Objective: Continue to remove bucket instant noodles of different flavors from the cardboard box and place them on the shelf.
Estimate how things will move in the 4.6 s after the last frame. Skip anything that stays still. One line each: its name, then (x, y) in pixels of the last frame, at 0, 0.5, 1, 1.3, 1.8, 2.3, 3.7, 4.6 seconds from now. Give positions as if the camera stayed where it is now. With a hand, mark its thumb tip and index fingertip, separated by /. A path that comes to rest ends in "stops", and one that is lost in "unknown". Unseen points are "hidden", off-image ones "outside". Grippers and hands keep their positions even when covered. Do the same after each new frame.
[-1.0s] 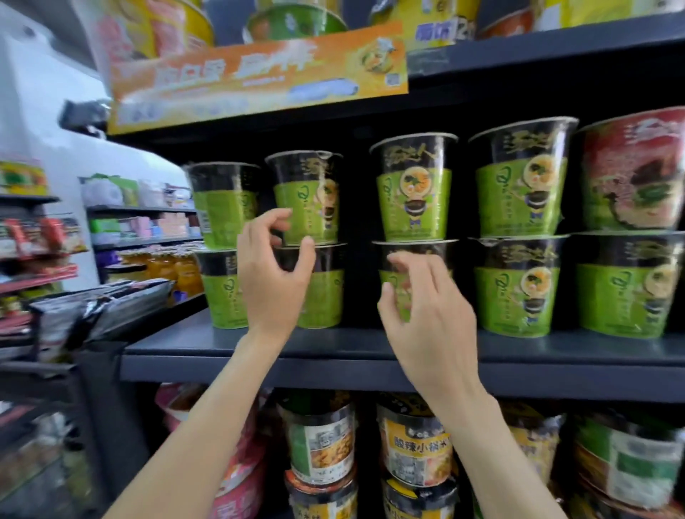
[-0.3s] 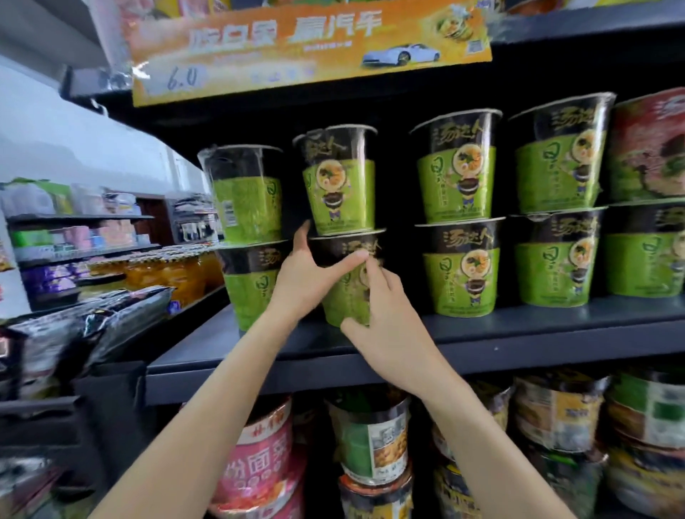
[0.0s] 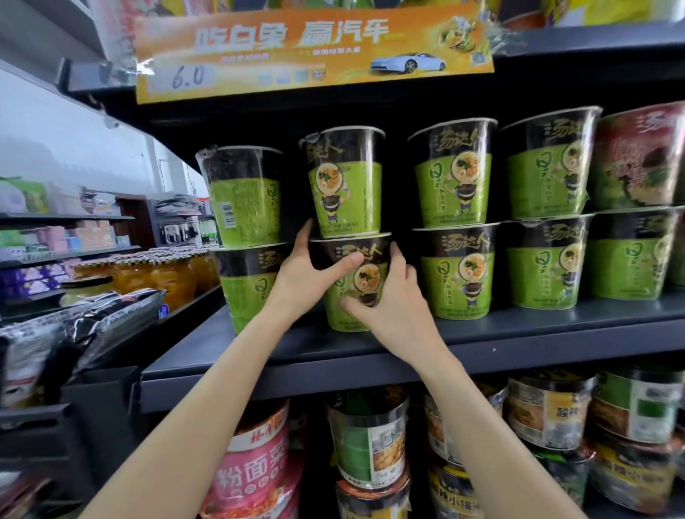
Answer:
left hand: (359, 253)/(310, 214) (354, 209)/(307, 173) (373, 208)/(310, 168) (376, 206)/(310, 166) (233, 220)/(204, 195) (259, 263)/(213, 228) (260, 214)/(227, 185) (241, 224)/(210, 197)
right hand: (338, 296)/(390, 238) (336, 293)/(395, 232) (339, 292)/(399, 234) (340, 291)/(401, 234) (311, 285)/(317, 253) (249, 316)/(282, 251) (246, 298)/(301, 227) (269, 282)/(300, 231)

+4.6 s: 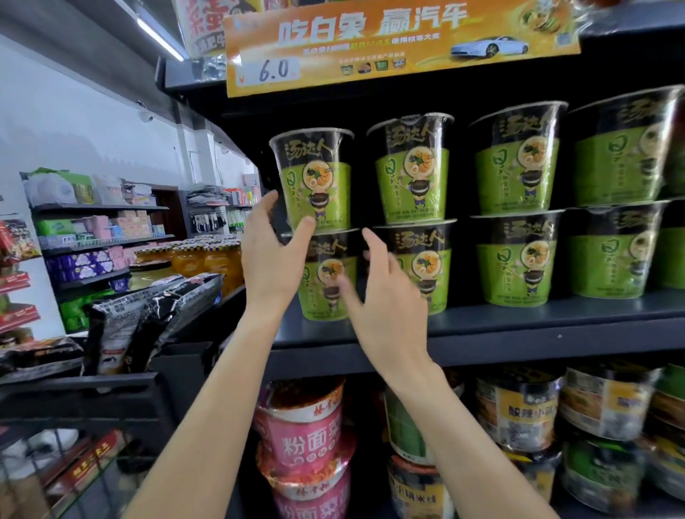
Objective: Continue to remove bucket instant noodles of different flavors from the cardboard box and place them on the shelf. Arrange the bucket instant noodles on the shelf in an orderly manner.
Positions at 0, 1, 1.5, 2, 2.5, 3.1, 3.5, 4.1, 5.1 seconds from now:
left hand: (309, 213)/(277, 188) outside outside outside outside outside unknown

